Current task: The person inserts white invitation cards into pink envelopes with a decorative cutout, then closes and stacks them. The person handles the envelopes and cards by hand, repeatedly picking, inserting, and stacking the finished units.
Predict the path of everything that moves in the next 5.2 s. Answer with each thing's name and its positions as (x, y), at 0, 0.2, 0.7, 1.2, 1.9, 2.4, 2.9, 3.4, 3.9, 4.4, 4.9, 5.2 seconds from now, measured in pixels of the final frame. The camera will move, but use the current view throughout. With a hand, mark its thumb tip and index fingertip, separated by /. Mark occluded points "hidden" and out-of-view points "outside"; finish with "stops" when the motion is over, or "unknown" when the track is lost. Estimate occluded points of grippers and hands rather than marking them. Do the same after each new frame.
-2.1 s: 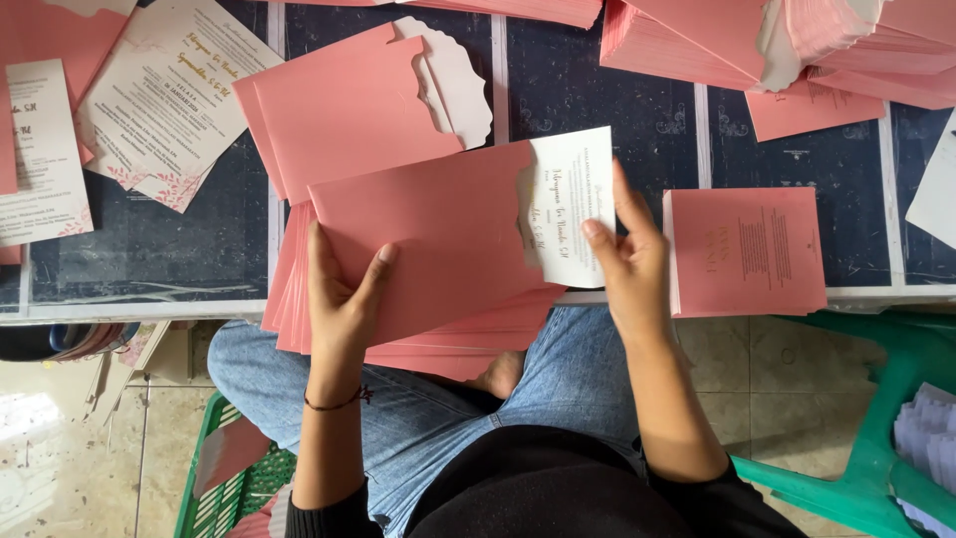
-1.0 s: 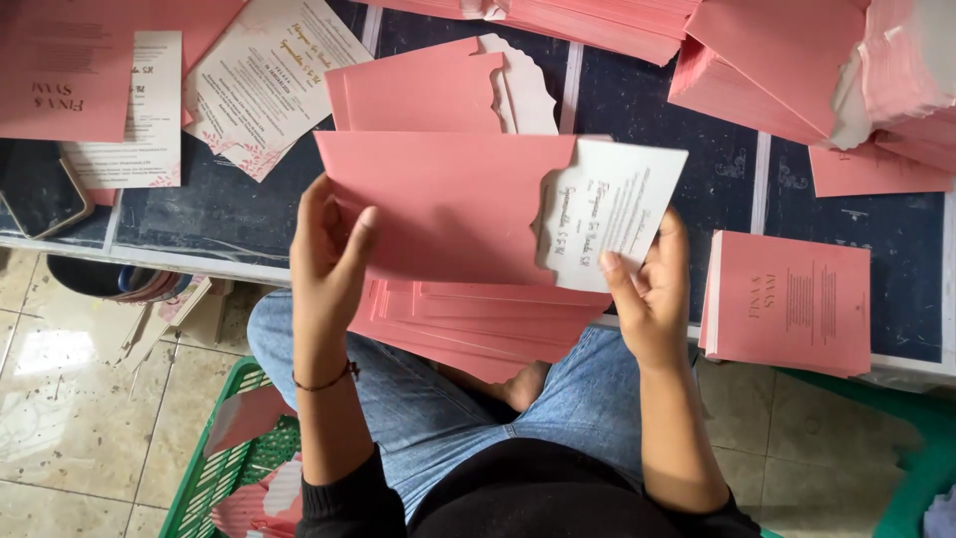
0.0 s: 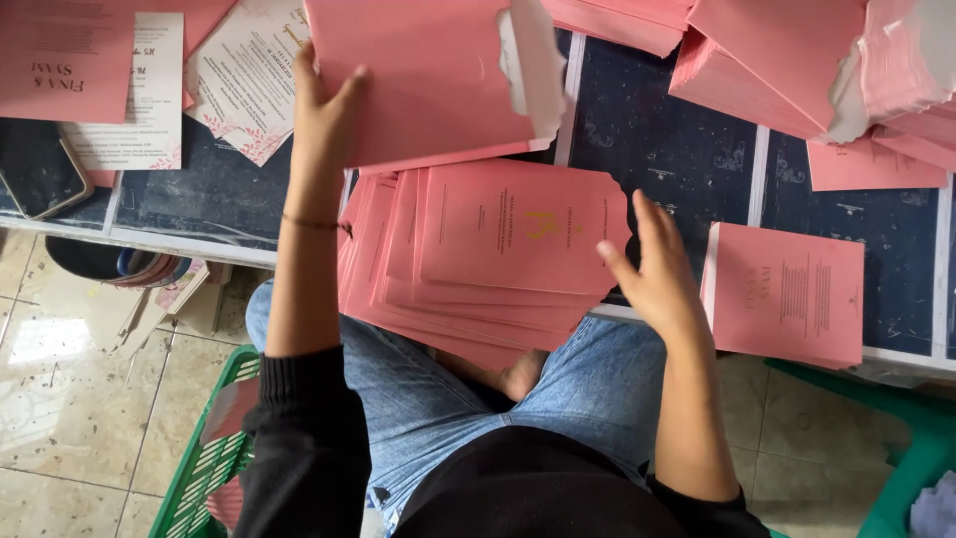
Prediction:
pink envelope: (433, 78) (440, 74) (458, 86) stops
stack of pink envelopes: (485, 254) (485, 254) (477, 243) (460, 233) (552, 173) (461, 211) (466, 279) (525, 268) stops
pink envelope: hidden hidden hidden hidden hidden (427, 254) (432, 285) (492, 268) (492, 268) (509, 255) (509, 263) (517, 263)
white and pink invitation card: (786, 294) (786, 294) (786, 294) (786, 294) (786, 294) (786, 294) (786, 294) (789, 310) (828, 273) (765, 226) (718, 240) (720, 232)
left hand: (367, 76)/(304, 41) (425, 161)/(343, 51) (402, 152)/(366, 76) (316, 290)/(311, 209) (488, 232)/(479, 161) (394, 263)/(366, 218) (396, 279)/(333, 208) (576, 278)/(522, 191) (569, 257)/(536, 193) (573, 237)/(559, 180) (560, 241)/(549, 194) (553, 235)/(547, 195)
right hand: (605, 250)/(642, 195) (560, 308)/(605, 210) (477, 368)/(489, 290) (520, 319)/(488, 280) (652, 218)/(692, 97) (543, 227)/(571, 189) (672, 286)/(740, 262) (695, 312)/(763, 296) (837, 311)/(875, 281) (820, 273)/(940, 218) (765, 283)/(864, 236) (770, 273)/(884, 237)

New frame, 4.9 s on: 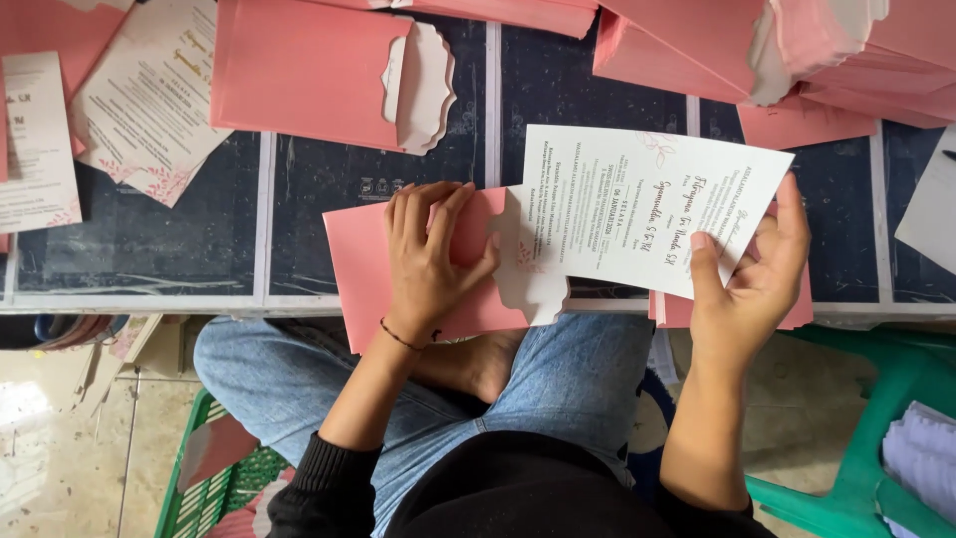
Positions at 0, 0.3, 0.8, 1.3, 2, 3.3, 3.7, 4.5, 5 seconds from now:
pink envelope: (441, 265) (447, 264) (440, 266) (441, 264) (438, 266) (454, 278) (427, 277) (400, 281) (388, 278)
white and pink invitation card: (645, 209) (637, 199) (689, 150) (590, 381) (552, 342) hidden (610, 221) (603, 247) (487, 260)
left hand: (492, 232)/(470, 186) (482, 227)/(467, 187) (430, 211)/(446, 188) (424, 208)/(446, 185) (424, 213)/(455, 191) (487, 241)/(472, 198) (486, 223)/(465, 191) (488, 242)/(464, 199) (472, 224)/(444, 189)
right hand: (700, 244)/(785, 184) (701, 234)/(800, 184) (793, 220)/(866, 182) (621, 318)/(583, 309) (589, 263)/(558, 251) unknown

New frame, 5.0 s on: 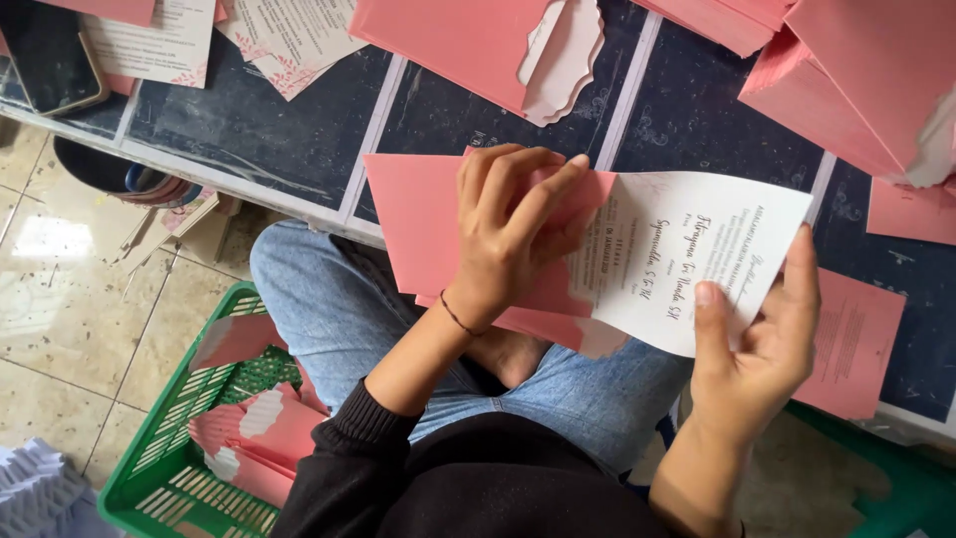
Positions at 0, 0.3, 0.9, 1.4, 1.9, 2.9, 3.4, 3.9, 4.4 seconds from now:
pink envelope: (490, 235) (486, 233) (491, 236) (585, 229) (544, 195) (542, 170) (472, 11) stops
white and pink invitation card: (687, 257) (684, 256) (677, 261) (803, 265) (764, 223) hidden hidden hidden hidden
pink envelope: hidden hidden hidden (587, 301) (587, 301) (587, 301) (587, 301) (556, 248) (564, 230)
white and pink invitation card: (836, 341) (836, 341) (836, 341) (836, 341) (836, 341) (836, 341) (811, 313) (798, 283) (725, 259)
left hand: (584, 205)/(581, 162) (585, 195)/(571, 154) (607, 207)/(597, 163) (550, 197)/(452, 116) (530, 201)/(493, 135) (518, 183)/(504, 138) (485, 99)/(452, 4) (574, 208)/(569, 158) (586, 197)/(593, 150)
right hand: (713, 286)/(804, 237) (711, 282)/(808, 239) (683, 290)/(771, 236) (763, 293)/(879, 241) (762, 252)/(848, 191) (726, 278)/(770, 224) (731, 310)/(792, 296) (885, 329)/(952, 303) (780, 304)/(907, 273)

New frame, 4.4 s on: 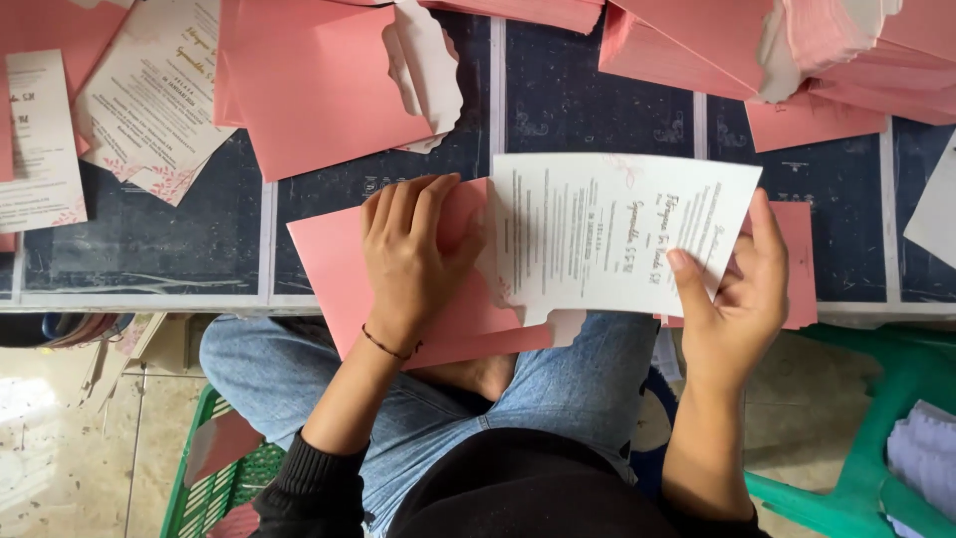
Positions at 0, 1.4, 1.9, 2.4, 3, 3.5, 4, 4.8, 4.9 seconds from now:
pink envelope: (411, 272) (834, 281) (476, 166) (334, 121) stops
white and pink invitation card: (615, 235) (826, 275) hidden hidden hidden hidden hidden hidden hidden
pink envelope: hidden hidden (836, 392) (836, 392) (534, 286) (505, 284) (479, 286) (494, 286) (508, 281)
white and pink invitation card: (784, 266) (784, 266) (784, 266) (719, 271) (771, 237) (714, 229) (682, 278) (616, 284) (646, 272)
left hand: (473, 219)/(458, 178) (532, 208)/(486, 130) unknown
right hand: (676, 260)/(758, 202) (714, 280)/(781, 214) (662, 265)/(683, 210) (629, 266)/(686, 244) (831, 271)/(868, 224) (798, 252)/(873, 202) (752, 289)/(855, 246) (633, 284)/(671, 232) (652, 279)/(704, 224)

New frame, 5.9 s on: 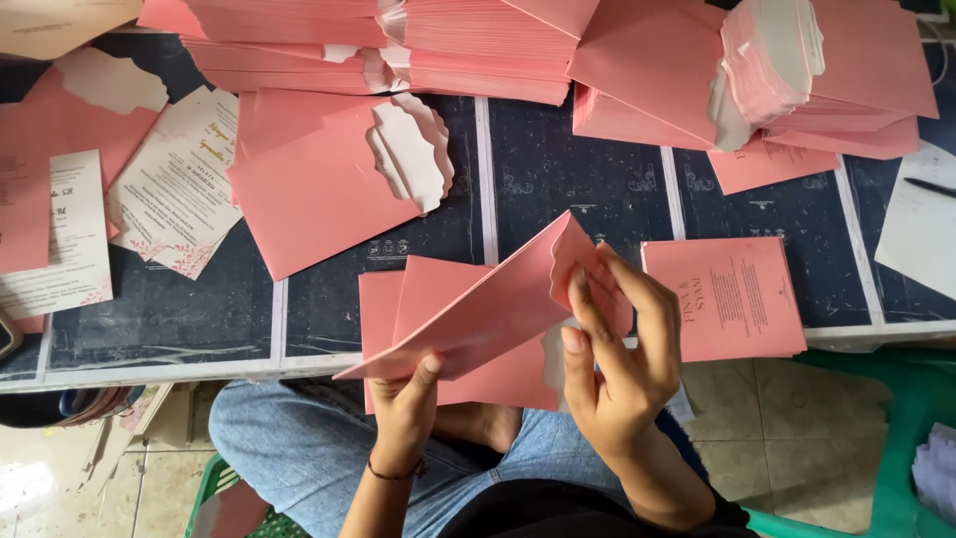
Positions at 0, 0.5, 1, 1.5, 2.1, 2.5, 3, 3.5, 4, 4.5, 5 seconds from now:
pink envelope: (478, 306) (474, 300) (311, 196) (307, 170) (307, 170) (307, 170) (307, 170) (307, 170) (307, 170) hidden hidden
pink envelope: (485, 341) (485, 341) (485, 341) (479, 324) (434, 312) (403, 306) (427, 303) (499, 251) (381, 227) (328, 189) (328, 189)
white and pink invitation card: (723, 299) (723, 299) (723, 299) (689, 257) (611, 252) (576, 280) (533, 286) (741, 223) hidden hidden hidden
pink envelope: hidden hidden hidden hidden hidden hidden hidden (528, 332) (528, 332) (528, 332) (468, 308)
white and pink invitation card: hidden hidden hidden hidden (729, 290) (729, 290) (729, 290) (729, 290) (729, 290) (702, 295) (728, 250)
left hand: (435, 365)/(431, 346) (429, 345)/(421, 326) (243, 240)/(195, 208) (547, 321)/(505, 244) (498, 269)/(469, 216) (489, 261)/(455, 210) (511, 258)/(485, 207) (415, 269)/(344, 216) (280, 270)/(280, 255) (516, 307)/(485, 246) (494, 278)/(469, 239)
right hand: (562, 320)/(569, 278) (584, 294)/(598, 282) (639, 294)/(696, 259) (706, 295)/(703, 269) (689, 266)/(762, 211) (686, 295)/(741, 242) (596, 298)/(638, 235) (624, 280)/(666, 214) (624, 290)/(662, 243) (639, 312)/(684, 281) (767, 292)/(769, 251)

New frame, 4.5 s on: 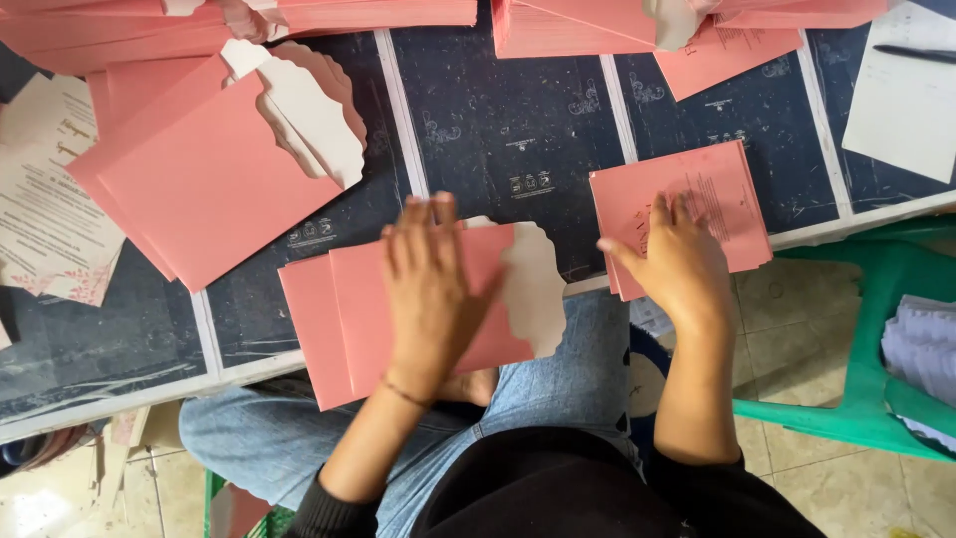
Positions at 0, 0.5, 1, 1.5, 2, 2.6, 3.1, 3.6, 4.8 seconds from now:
pink envelope: (445, 306) (395, 291) (348, 305) (323, 309) (347, 312) (427, 209) (197, 166) stops
white and pink invitation card: (681, 217) (702, 166) (600, 181) (577, 219) (508, 237) (534, 182) hidden hidden hidden
pink envelope: hidden hidden hidden hidden hidden (436, 328) (436, 328) (389, 296) (301, 289)
white and pink invitation card: hidden (697, 217) (697, 217) (697, 217) (697, 217) (697, 217) (686, 202) (697, 167) (570, 203)
left hand: (482, 261)/(435, 199) (451, 234)/(415, 195) (441, 220)/(412, 183) (440, 217)/(409, 177) (452, 235)/(394, 176) (345, 237)/(287, 199) (238, 197)/(117, 195) (454, 257)/(395, 207) (427, 232)/(343, 176)
right hand: (617, 244)/(662, 202) (749, 207)/(749, 160) (678, 191)/(755, 120) (651, 221)/(698, 154) (550, 234)/(564, 167) (587, 194)/(589, 127) (614, 236)/(674, 182) (723, 200)/(726, 169) (642, 213)/(694, 138)

